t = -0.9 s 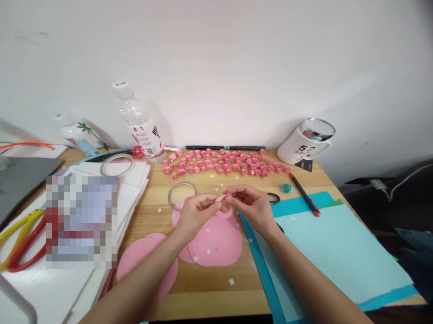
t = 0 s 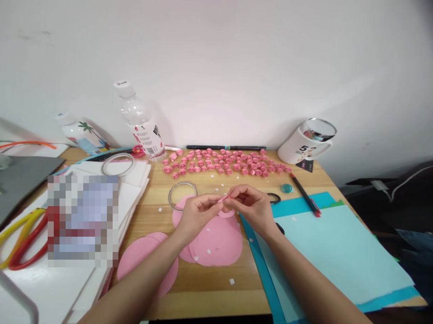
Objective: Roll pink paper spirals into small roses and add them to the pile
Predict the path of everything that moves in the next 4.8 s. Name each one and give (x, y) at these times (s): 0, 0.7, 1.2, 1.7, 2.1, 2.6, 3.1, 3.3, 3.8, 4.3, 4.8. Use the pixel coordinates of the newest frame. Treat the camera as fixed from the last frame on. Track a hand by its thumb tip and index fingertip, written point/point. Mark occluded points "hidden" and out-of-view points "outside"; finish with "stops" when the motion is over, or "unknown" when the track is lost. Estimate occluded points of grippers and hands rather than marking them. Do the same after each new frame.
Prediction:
pink paper spiral: (225, 204) (224, 202) (224, 206) (220, 204) (221, 201) (223, 200) (221, 202) stops
left hand: (243, 204)/(245, 201) (241, 198)/(246, 201) (244, 205)/(244, 204) (238, 199)/(237, 199) (236, 197)/(233, 196) (244, 205)/(239, 192) (239, 199)/(237, 200) (238, 198)/(235, 200) (237, 198)/(236, 199) (235, 196)/(234, 192) (239, 198)/(236, 194)
right hand: (245, 201)/(250, 198) (245, 198)/(246, 197) (239, 205)/(247, 207) (235, 212)/(241, 195) (242, 199)/(244, 193) (245, 197)/(252, 190) (243, 202)/(244, 198) (242, 203)/(240, 199) (237, 209)/(234, 209) (244, 203)/(237, 204) (242, 198)/(241, 200)

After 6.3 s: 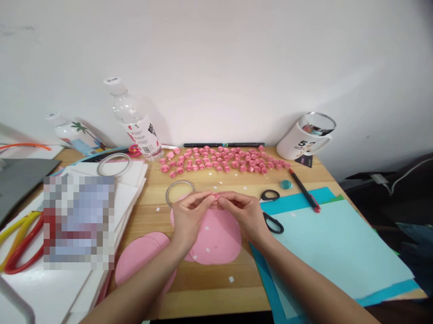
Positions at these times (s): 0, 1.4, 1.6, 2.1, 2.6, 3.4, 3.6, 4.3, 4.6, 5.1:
thin white tape roll: (180, 193) (180, 193) (180, 193) (180, 193) (180, 193) (180, 193) (180, 193) (182, 193) (178, 194) (192, 188)
black-handled scissors: (265, 208) (265, 208) (265, 208) (265, 208) (265, 208) (265, 208) (265, 208) (265, 208) (256, 208) (260, 201)
left hand: (233, 195)/(232, 192) (236, 203)/(233, 187) (235, 203)/(234, 186) (238, 205)/(234, 184) (233, 201)/(231, 187) (232, 201)/(235, 200) (234, 203)/(239, 197) (202, 187)/(207, 184) (203, 193)/(210, 196) (200, 192)/(207, 188)
right hand: (238, 200)/(234, 199) (240, 199)/(237, 202) (238, 201)/(235, 205) (237, 202)/(234, 204) (237, 204)/(234, 211) (235, 207)/(234, 212) (239, 203)/(238, 209) (246, 196)/(238, 190) (285, 210)/(269, 195) (286, 203)/(274, 190)

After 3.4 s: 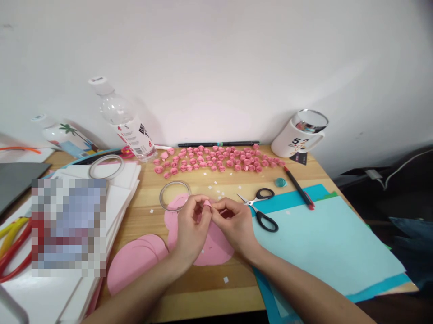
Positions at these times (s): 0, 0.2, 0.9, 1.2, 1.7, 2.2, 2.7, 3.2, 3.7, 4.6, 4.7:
pink paper spiral: (208, 204) (212, 203) hidden hidden hidden (185, 191) (186, 193) (188, 195) (189, 195) (193, 197) (193, 197)
thin white tape roll: (175, 195) (175, 195) (175, 196) (171, 196) (185, 191) (195, 189) (196, 190) (198, 192) stops
black-handled scissors: (259, 207) (259, 207) (259, 207) (250, 208) (254, 201) (222, 206) (219, 207) (215, 205) (216, 208) (213, 211) (213, 211)
left hand: (226, 202)/(228, 200) (228, 204)/(232, 198) (196, 189)/(201, 185) (196, 194)/(204, 198) (194, 193)/(201, 189) (204, 190)/(206, 183) (205, 191)/(207, 185) (206, 191)/(208, 184) (208, 193)/(210, 185) (212, 196)/(216, 184) (213, 197)/(216, 185)
right hand: (229, 208)/(228, 213) (232, 204)/(231, 210) (240, 196)/(232, 190) (280, 209)/(263, 195) (280, 202)/(268, 190) (251, 206)/(236, 191) (252, 203)/(235, 191) (251, 202)/(233, 189) (254, 201)/(235, 191) (248, 207)/(235, 192) (248, 206)/(233, 192)

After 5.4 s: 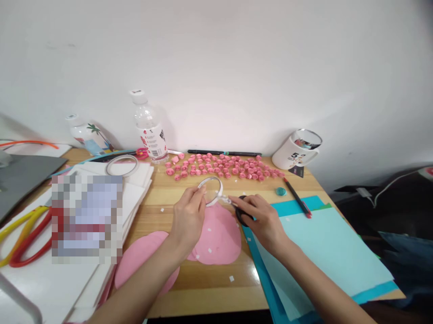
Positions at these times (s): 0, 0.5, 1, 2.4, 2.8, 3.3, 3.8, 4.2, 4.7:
pink paper spiral: hidden hidden (215, 193) (219, 200) (223, 203) (221, 200) (221, 199) (222, 200) (223, 203)
black-handled scissors: (239, 206) (259, 212) (267, 203) stops
left hand: (218, 195)/(225, 185) (225, 198)/(235, 194) (231, 195)/(237, 189) (241, 199)/(238, 199) (244, 201)/(243, 202) (239, 199)/(240, 199) (238, 198)/(240, 197) (238, 199)/(241, 199) (234, 201)/(242, 205)
right hand: (264, 207)/(248, 196) (289, 216)/(269, 207) (260, 204)/(261, 206) (240, 202)/(244, 210) (243, 206)/(246, 212) (240, 203)/(245, 192) (242, 198)/(246, 193) (242, 197)/(248, 198) (243, 200)/(240, 202)

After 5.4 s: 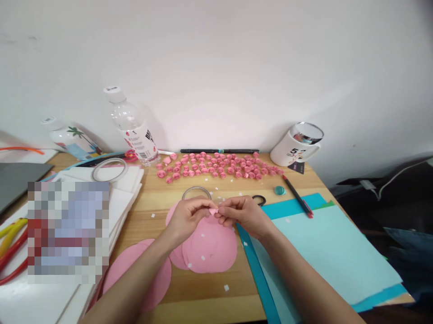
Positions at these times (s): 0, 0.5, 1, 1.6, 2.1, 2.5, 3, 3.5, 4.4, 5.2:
pink paper spiral: (214, 212) (214, 211) (214, 209) (210, 204) (211, 202) (211, 204) (210, 205) (212, 204) (212, 204) (215, 204)
left hand: (229, 209)/(235, 211) (229, 209)/(236, 212) (230, 207)/(235, 208) (228, 204)/(230, 200) (229, 203)/(231, 201) (232, 207)/(233, 205) (234, 209)/(231, 208) (235, 208)/(234, 202) stops
right hand: (236, 209)/(234, 212) (235, 208)/(234, 213) (237, 203)/(240, 208) (239, 204)/(236, 203) (237, 207)/(233, 208) (237, 206)/(233, 208) (236, 207)/(230, 206) (234, 204)/(232, 205) (234, 202)/(233, 203) (233, 205)/(234, 201)

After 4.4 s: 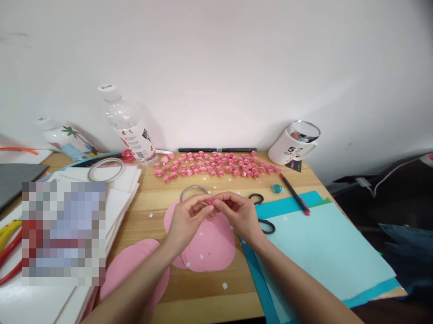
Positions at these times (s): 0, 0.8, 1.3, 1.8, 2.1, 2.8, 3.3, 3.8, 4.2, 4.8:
pink paper spiral: (210, 203) (213, 204) (212, 200) (228, 177) stops
pink paper spiral: (213, 245) (213, 245) (213, 245) (213, 245) (213, 245) (213, 245) (210, 238) (212, 223) (201, 214) (207, 214)
left hand: (233, 206)/(232, 198) (233, 206)/(232, 201) (226, 202)/(230, 200) (216, 202)/(225, 204) (213, 201)/(222, 202) (223, 208)/(223, 202) (222, 204)/(222, 202) (225, 200)/(225, 209) (208, 192)/(213, 202) (219, 198)/(224, 208)
right hand: (232, 201)/(231, 202) (231, 204)/(232, 200) (235, 199)/(235, 198) (251, 175)/(246, 176) (252, 172)/(246, 172) (235, 232)/(230, 218) (238, 223)/(238, 225) (234, 218)/(229, 204) (241, 195)/(227, 205) (240, 198)/(236, 199)

